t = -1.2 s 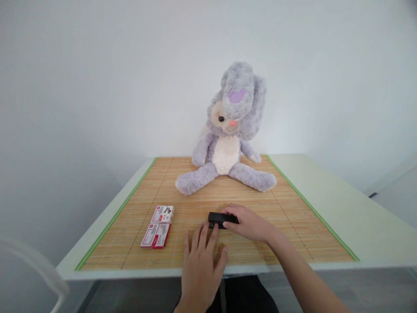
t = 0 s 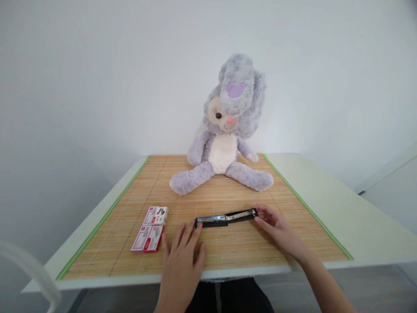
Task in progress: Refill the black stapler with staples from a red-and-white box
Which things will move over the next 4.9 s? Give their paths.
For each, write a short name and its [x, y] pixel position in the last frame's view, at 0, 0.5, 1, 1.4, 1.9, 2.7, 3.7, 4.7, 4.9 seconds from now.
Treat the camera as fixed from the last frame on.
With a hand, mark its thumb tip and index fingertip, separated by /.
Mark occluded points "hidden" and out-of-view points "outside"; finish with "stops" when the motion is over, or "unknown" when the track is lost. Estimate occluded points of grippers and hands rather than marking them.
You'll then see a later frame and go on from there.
red-and-white staple box: [154, 238] [155, 237] [207, 248] [226, 243] [225, 244] [212, 244] [227, 242] [222, 244] [221, 246]
left hand: [200, 244]/[204, 223] [160, 246]/[155, 231] [202, 258]/[203, 233] [223, 252]/[224, 225] [213, 253]/[214, 240] [213, 255]/[213, 241] [213, 255]/[212, 237] [222, 258]/[221, 243] [213, 243]/[210, 236]
right hand: [257, 218]/[254, 208] [277, 231]/[272, 224] [235, 239]/[231, 243] [237, 238]/[236, 252] [240, 254]/[231, 240] [221, 243]/[217, 248] [240, 245]/[239, 238] [223, 248]/[218, 244] [223, 249]/[220, 245]

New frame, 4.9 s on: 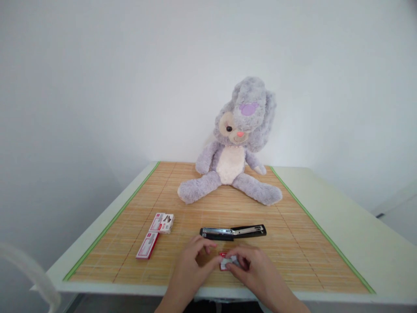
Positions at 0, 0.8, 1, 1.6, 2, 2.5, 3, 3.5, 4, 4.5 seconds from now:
black stapler: [233, 232] [226, 241] [227, 241] [226, 241] [231, 240] [232, 241] [240, 238] [226, 240] [217, 240] [235, 230]
left hand: [219, 257]/[216, 249] [216, 251]/[217, 238] [216, 251]/[216, 238] [216, 251]/[217, 238] [216, 251]/[216, 238] [216, 250]/[216, 238] [216, 251]/[216, 239] [216, 253]/[216, 239] [215, 252]/[216, 236] [207, 242]/[210, 230]
right hand: [230, 265]/[226, 260] [225, 240]/[223, 240] [225, 241]/[223, 241] [225, 241]/[223, 243] [233, 243]/[233, 244] [238, 235]/[236, 232] [265, 228]/[257, 220] [230, 232]/[234, 231] [218, 247]/[215, 244] [242, 236]/[240, 230]

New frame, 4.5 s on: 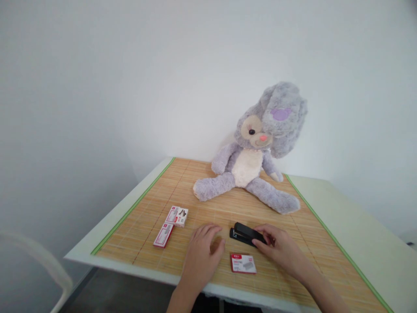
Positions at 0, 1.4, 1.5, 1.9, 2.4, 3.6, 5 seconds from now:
black stapler: [248, 234] [255, 241] [252, 242] [246, 245] [242, 243] stops
red-and-white staple box: [243, 263] [226, 247] [229, 249] [235, 253] [231, 252] [231, 253] hidden
red-and-white paper clip box: [172, 215] [172, 215] [172, 215] [172, 215] [172, 215] [173, 215] [231, 249]
left hand: [221, 241]/[224, 229] [227, 267]/[227, 238] [230, 268]/[231, 239] [237, 274]/[238, 241] [237, 272]/[236, 241] [175, 224]/[167, 214] [229, 247]/[227, 244]
right hand: [256, 241]/[254, 235] [254, 261]/[259, 246] [252, 265]/[256, 248] [251, 268]/[250, 248] [248, 270]/[248, 248] stops

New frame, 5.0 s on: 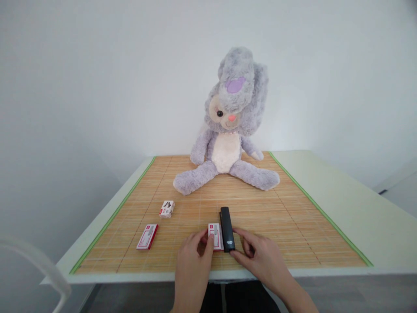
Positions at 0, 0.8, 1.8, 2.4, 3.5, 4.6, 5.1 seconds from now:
black stapler: [227, 229] [236, 228] stops
red-and-white paper clip box: [214, 236] [225, 235] [227, 238] hidden hidden hidden hidden
red-and-white paper clip box: [148, 237] [148, 237] [218, 233] [225, 233] stops
small white binder clip box: [167, 209] [167, 209] [167, 209] [167, 209] [167, 209] [223, 214] [222, 215]
left hand: [211, 234]/[211, 232] [223, 237]/[224, 232] [222, 244]/[216, 233] [220, 235]/[224, 234] [158, 211]/[155, 209] [217, 215]/[220, 216] [227, 230]/[221, 218]
right hand: [235, 252]/[232, 231] [239, 251]/[241, 239] [240, 253]/[239, 225] [241, 253]/[236, 230] [241, 254]/[238, 225] [236, 252]/[237, 243] [235, 252]/[233, 235]

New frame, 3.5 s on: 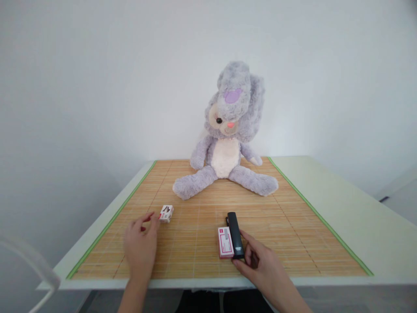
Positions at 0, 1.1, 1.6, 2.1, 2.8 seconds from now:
black stapler: [235, 235] [235, 234] [234, 234] [240, 233] [293, 224]
red-and-white paper clip box: [225, 242] [225, 242] [223, 239] [230, 238] [285, 229]
small white binder clip box: [166, 213] [221, 219] [220, 220] [226, 219] [274, 212]
left hand: [157, 215]/[154, 214] [216, 220]/[218, 221] [226, 236]/[219, 223] [234, 237]/[222, 221] [285, 232]/[266, 211]
right hand: [239, 261]/[237, 231] [234, 258]/[235, 249] [233, 259]/[232, 241] [244, 260]/[239, 243] [296, 248]/[296, 240]

